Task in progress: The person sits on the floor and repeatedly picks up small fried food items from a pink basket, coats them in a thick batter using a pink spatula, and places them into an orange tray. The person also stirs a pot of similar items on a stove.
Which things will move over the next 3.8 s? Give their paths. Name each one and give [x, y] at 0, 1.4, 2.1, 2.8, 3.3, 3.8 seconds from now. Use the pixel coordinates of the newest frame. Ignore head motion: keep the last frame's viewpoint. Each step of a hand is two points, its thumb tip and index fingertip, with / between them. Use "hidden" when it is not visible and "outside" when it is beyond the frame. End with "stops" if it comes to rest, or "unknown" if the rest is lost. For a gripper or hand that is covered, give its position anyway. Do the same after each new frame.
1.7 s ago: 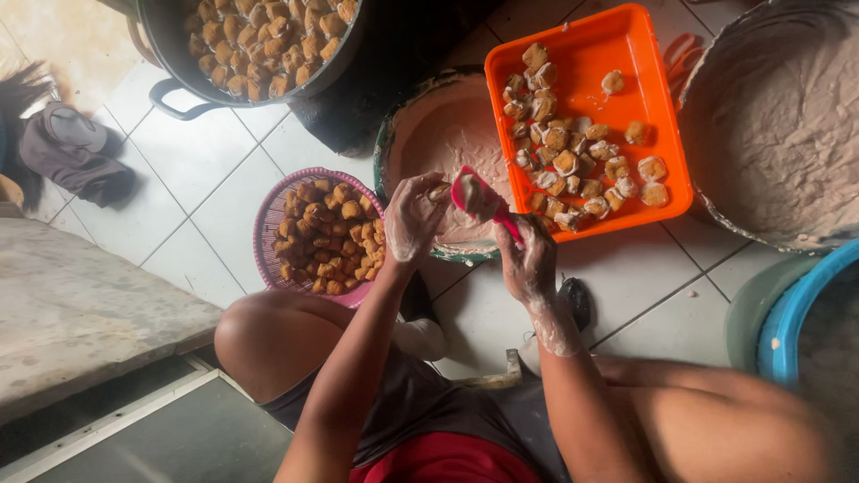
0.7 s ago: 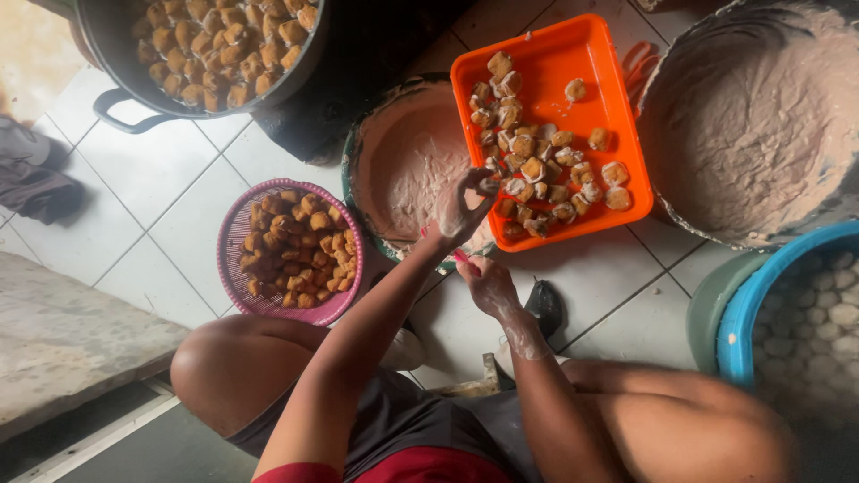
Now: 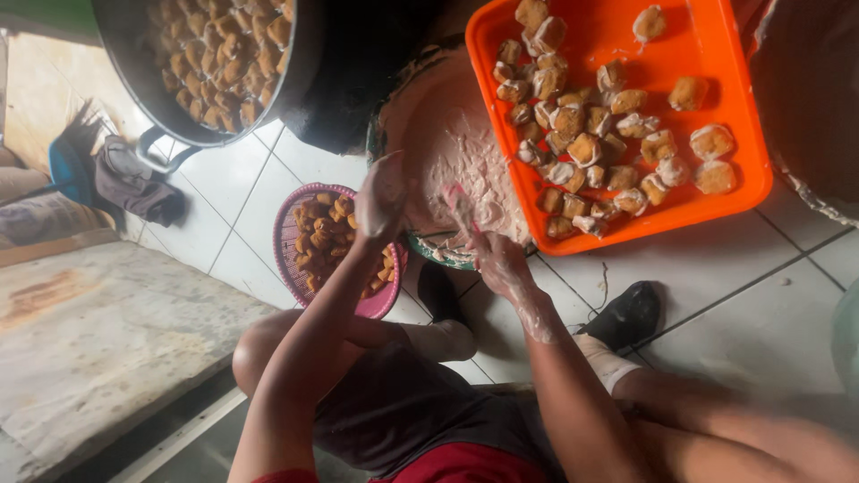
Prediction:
pink spatula: [464, 215] [330, 194] [345, 182] [499, 225] [525, 242] [526, 240]
left hand: [407, 180]/[397, 152] [338, 230]/[342, 231] [348, 226]/[346, 229] [391, 296]/[372, 296] [408, 304]/[408, 300] [347, 265]/[342, 268]
right hand: [477, 242]/[474, 247] [366, 210]/[366, 209] [375, 194]/[376, 186] [481, 251]/[489, 248] [501, 274]/[501, 264] [500, 288]/[492, 280]

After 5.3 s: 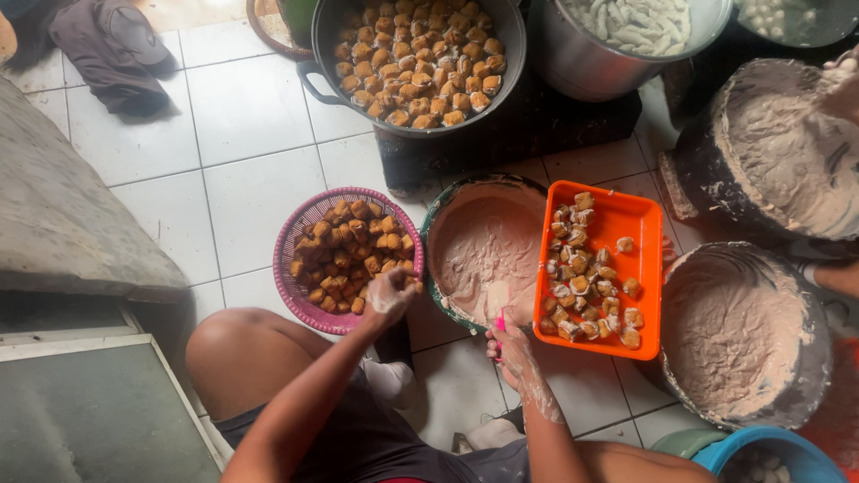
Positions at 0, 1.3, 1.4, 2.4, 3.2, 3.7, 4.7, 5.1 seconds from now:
pink spatula: [499, 314] [504, 324] [504, 324] [504, 324] [500, 310] [499, 315] [565, 272] [555, 265]
fried tofu piece: [409, 282] [318, 266] [315, 267] [304, 257] [397, 271] [448, 283] [533, 302] [543, 302]
left hand: [416, 285]/[417, 278] [321, 264]/[327, 264] [318, 267]/[325, 267] [302, 255]/[311, 249] [406, 272]/[413, 260] [409, 269]/[411, 251] [537, 310]/[532, 301] [527, 297]/[537, 297]
right hand: [493, 327]/[489, 327] [394, 320]/[399, 310] [373, 309]/[387, 293] [390, 287]/[392, 291] [510, 314]/[511, 314] [510, 315]/[509, 316] [541, 306]/[553, 300] [549, 299]/[550, 296]

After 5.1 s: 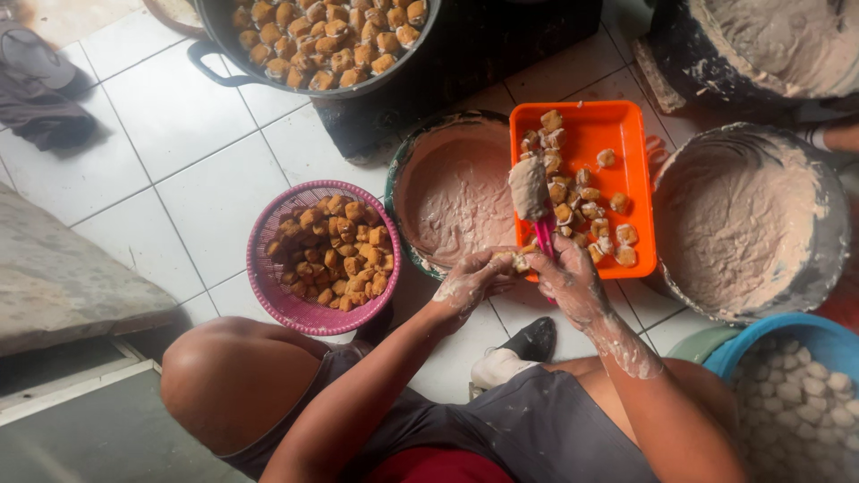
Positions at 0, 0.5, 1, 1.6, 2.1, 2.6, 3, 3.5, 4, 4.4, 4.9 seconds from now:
pink spatula: [537, 211] [535, 216] [540, 208] [505, 229] [686, 236] [714, 255] [573, 229] [476, 263] [521, 241] [533, 239] [541, 235]
fried tofu piece: [525, 259] [491, 192] [497, 206] [470, 194] [512, 235] hidden hidden hidden hidden hidden hidden
left hand: [506, 257]/[518, 254] [482, 210]/[479, 207] [489, 232]/[481, 184] [482, 210]/[472, 184] [518, 240]/[516, 226] [582, 184]/[576, 156] [376, 209]/[368, 199] [372, 288]/[360, 280] [383, 244]/[372, 239] [484, 273]/[488, 263] [496, 280]/[498, 274]
right hand: [530, 255]/[532, 251] [545, 242]/[533, 262] [549, 240]/[550, 221] [526, 270]/[509, 262] [703, 264]/[655, 264] [720, 273]/[680, 267] [576, 254]/[559, 254] [483, 272]/[482, 267] [500, 269]/[503, 268] [502, 278]/[503, 270] [515, 275]/[515, 270]

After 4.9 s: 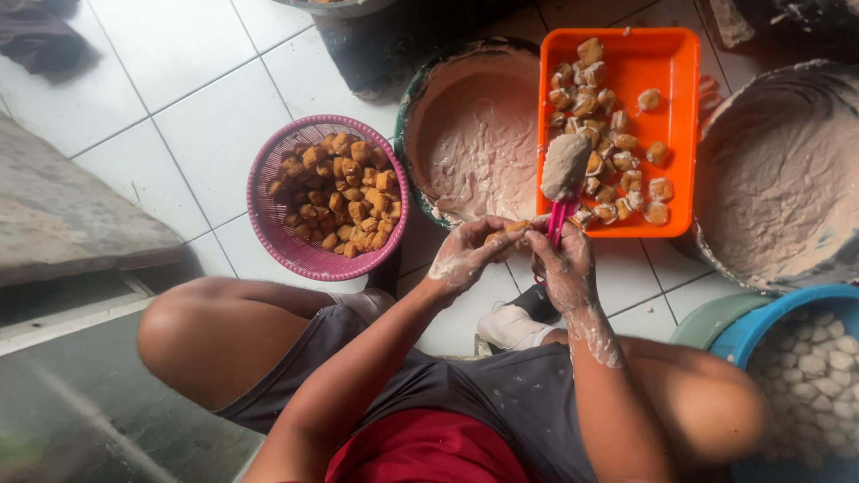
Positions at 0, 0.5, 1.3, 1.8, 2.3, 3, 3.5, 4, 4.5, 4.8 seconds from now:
pink spatula: [562, 188] [547, 203] [548, 209] [511, 218] [519, 224] [690, 200] [731, 208] [579, 187] [529, 214] [498, 253]
fried tofu piece: [511, 232] [515, 179] [497, 181] [498, 186] [500, 192] [496, 201] hidden hidden hidden hidden
left hand: [509, 237]/[511, 231] [504, 199]/[506, 188] [512, 200]/[498, 171] [470, 179]/[483, 165] [502, 205]/[499, 178] [507, 207]/[498, 190] [628, 134]/[612, 87] [383, 180]/[368, 163] [363, 145]/[343, 128] [302, 163]/[289, 132]
right hand: [530, 233]/[531, 227] [544, 234]/[522, 229] [557, 230]/[566, 208] [536, 243]/[537, 221] [525, 253]/[501, 242] [674, 229]/[635, 217] [717, 236]/[672, 225] [564, 224]/[548, 221] [525, 229]/[530, 212] [524, 265]/[524, 263]

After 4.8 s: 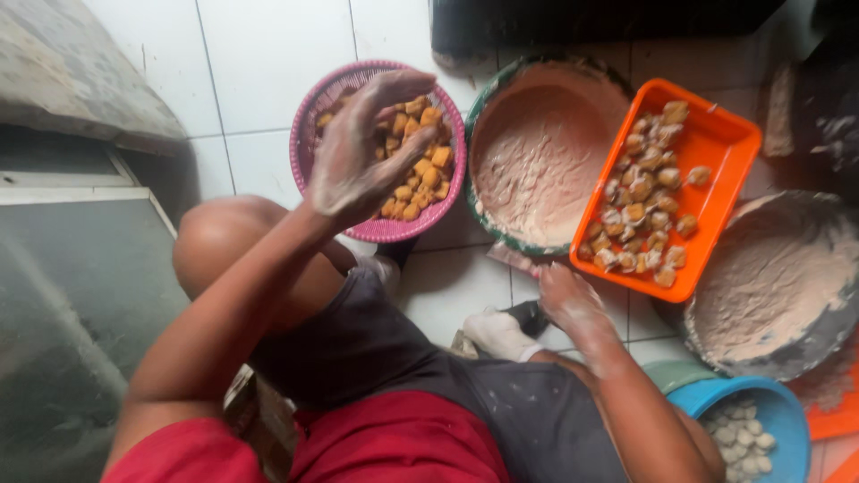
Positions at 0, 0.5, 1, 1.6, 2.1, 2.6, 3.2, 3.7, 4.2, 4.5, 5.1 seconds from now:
pink spatula: [519, 262] outside outside outside outside outside outside outside outside outside outside
left hand: [431, 131]/[424, 87] [453, 288]/[490, 236] [435, 318]/[475, 262] [433, 262]/[455, 200] outside outside [350, 32]/outside outside outside outside outside
right hand: [543, 282]/[541, 279] [691, 31]/[698, 13] outside outside outside outside outside outside outside outside outside

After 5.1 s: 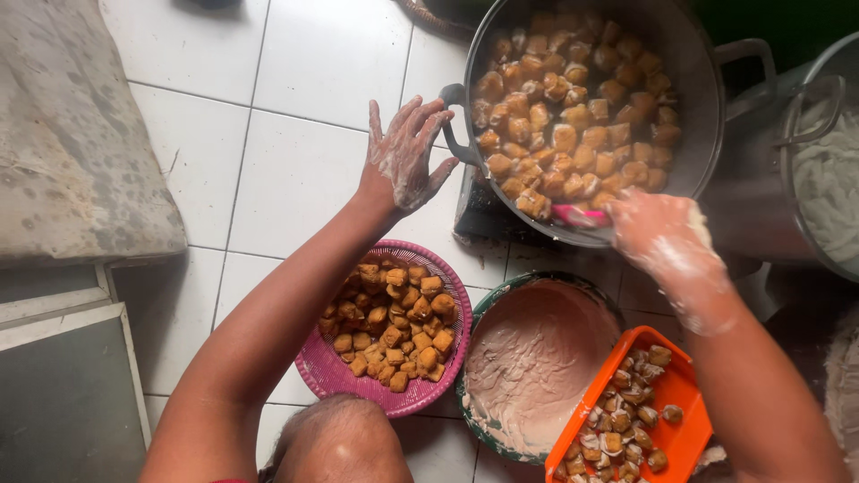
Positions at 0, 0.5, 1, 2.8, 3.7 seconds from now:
pink spatula: [585, 216] [661, 167] [701, 343] [514, 373] [526, 428]
left hand: [451, 163]/[447, 112] [381, 262]/[370, 221] [376, 292]/[369, 255] [479, 324]/[478, 302] [407, 270]/[417, 257]
right hand: [613, 225]/[616, 218] [666, 200]/[664, 194] [620, 304]/[613, 299] unknown

